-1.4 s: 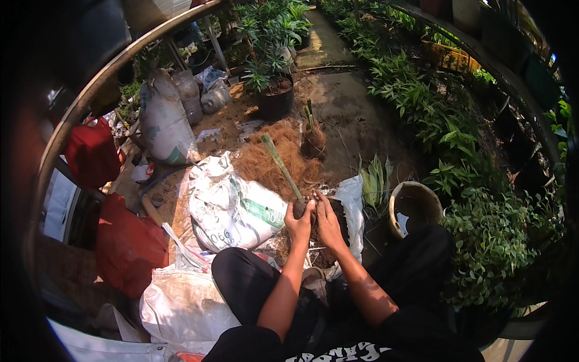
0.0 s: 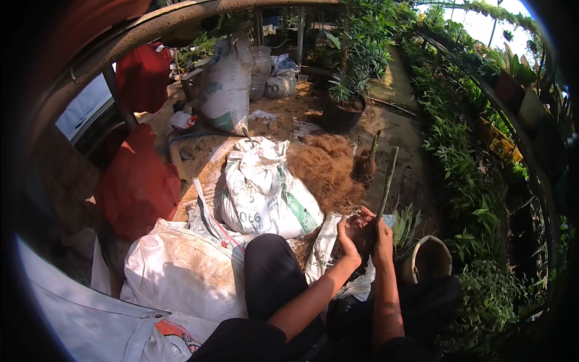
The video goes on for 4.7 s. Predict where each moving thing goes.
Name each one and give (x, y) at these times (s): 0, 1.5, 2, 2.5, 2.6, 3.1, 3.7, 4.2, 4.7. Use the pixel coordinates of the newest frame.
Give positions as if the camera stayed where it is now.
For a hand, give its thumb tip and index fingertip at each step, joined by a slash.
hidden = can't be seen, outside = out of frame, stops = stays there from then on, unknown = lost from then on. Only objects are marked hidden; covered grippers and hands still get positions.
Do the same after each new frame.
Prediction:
left hand: (341, 216)/(359, 214) (331, 221)/(357, 217) (330, 225)/(361, 218) (332, 224)/(361, 220) (335, 225)/(364, 221) (333, 223)/(363, 220) (334, 221)/(366, 221) (334, 221)/(365, 222) (330, 222)/(360, 219)
right hand: (381, 217)/(365, 217) (363, 220)/(358, 217) (356, 229)/(361, 222) (362, 225)/(363, 225) (359, 228)/(361, 227) (363, 223)/(362, 226) (361, 226)/(361, 227) (361, 227)/(360, 229) (364, 222)/(363, 225)

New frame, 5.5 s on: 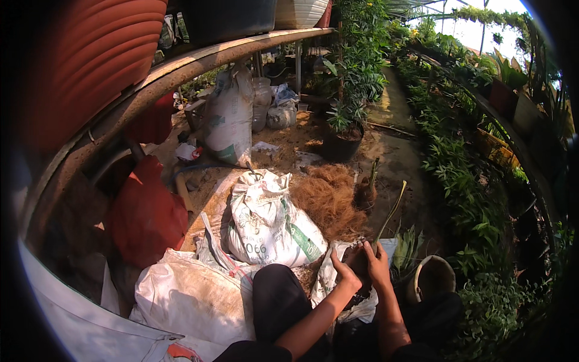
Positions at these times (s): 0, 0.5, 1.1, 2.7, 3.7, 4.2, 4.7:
right hand: (365, 243)/(363, 244) (350, 243)/(351, 245) (360, 245)/(356, 245) (360, 251)/(354, 245) (357, 245)/(353, 252) (369, 240)/(362, 250) (350, 253)/(351, 251)

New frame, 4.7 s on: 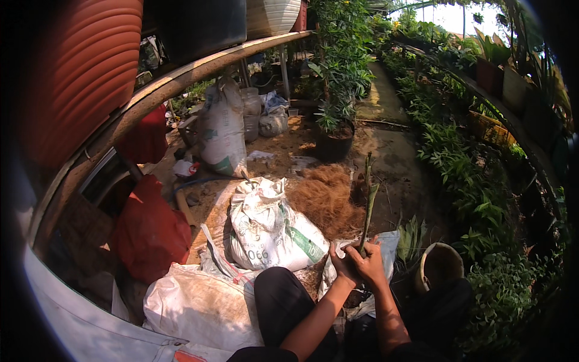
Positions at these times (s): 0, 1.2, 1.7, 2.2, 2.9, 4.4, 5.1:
right hand: (349, 249)/(350, 247) (354, 242)/(357, 243) (350, 252)/(351, 253) (362, 242)/(361, 246) (363, 242)/(360, 242) (360, 250)/(361, 245) (359, 243)/(360, 244)

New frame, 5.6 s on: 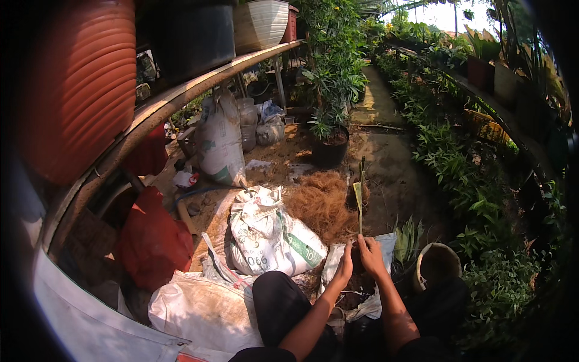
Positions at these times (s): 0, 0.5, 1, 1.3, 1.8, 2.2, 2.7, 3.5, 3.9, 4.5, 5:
green plant stalk with soil root ball: (358, 253) (337, 246) (320, 239) (318, 238) (317, 238) (318, 238) (318, 238) (319, 239) (321, 240) (324, 240) (326, 240)
left hand: (343, 243)/(345, 242) (322, 233)/(333, 236) (307, 230)/(315, 229) (304, 229)/(307, 227) (301, 230)/(307, 227) (301, 230)/(312, 228) (303, 229)/(315, 230) (306, 229)/(313, 227) (309, 229)/(314, 228) (312, 229)/(321, 232) (314, 230)/(318, 230)
right hand: (359, 238)/(359, 243) (361, 268)/(365, 270) (354, 296)/(357, 285) (353, 298)/(347, 287) (352, 296)/(346, 289) (353, 297)/(350, 292) (357, 298)/(355, 293) (359, 271)/(359, 271) (360, 266)/(358, 270) (347, 298)/(350, 295) (345, 303)/(343, 299)

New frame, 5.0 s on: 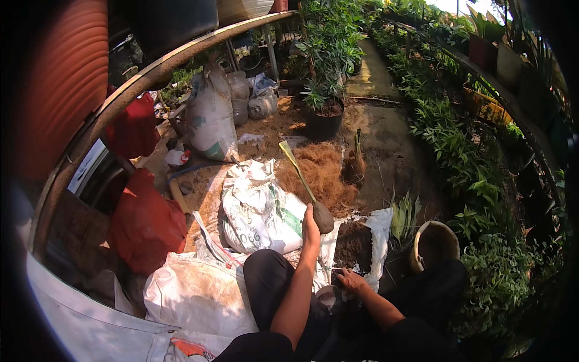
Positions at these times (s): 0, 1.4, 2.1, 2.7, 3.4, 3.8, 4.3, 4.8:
green plant stalk with soil root ball: (321, 215) (326, 218) (348, 230) (350, 230) (369, 245) (360, 235) (350, 228) (349, 229)
handful of dark soil: hidden (365, 231) (367, 227) (365, 231) (379, 227) (383, 230) (380, 233) (379, 235)
left hand: (308, 204)/(312, 205) (313, 207)/(320, 208) (357, 228)/(357, 223) (358, 227)/(359, 216) (376, 251)/(373, 234) (369, 238)/(364, 223) (351, 220)/(355, 218) (348, 218)/(353, 217)
right hand: (342, 281)/(339, 276) (367, 219)/(359, 219) (378, 211)/(362, 213) (376, 217)/(361, 218) (392, 217)/(381, 213) (395, 217)/(387, 219) (386, 217)/(384, 223) (392, 211)/(386, 226)

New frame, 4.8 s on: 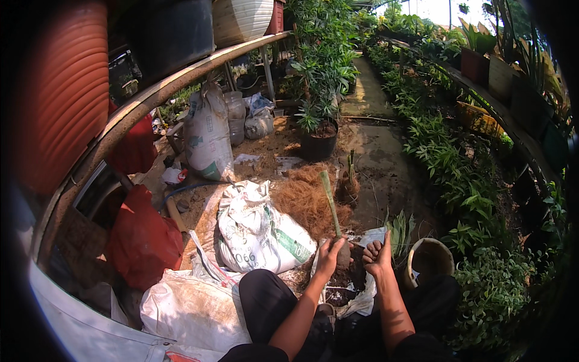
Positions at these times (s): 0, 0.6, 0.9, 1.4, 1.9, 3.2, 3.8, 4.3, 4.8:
right hand: (385, 231)/(379, 246) (377, 229)/(371, 241) (385, 230)/(380, 248) (374, 231)/(365, 232) (372, 235)/(368, 239) (367, 234)/(360, 236) (372, 236)/(364, 242) stops

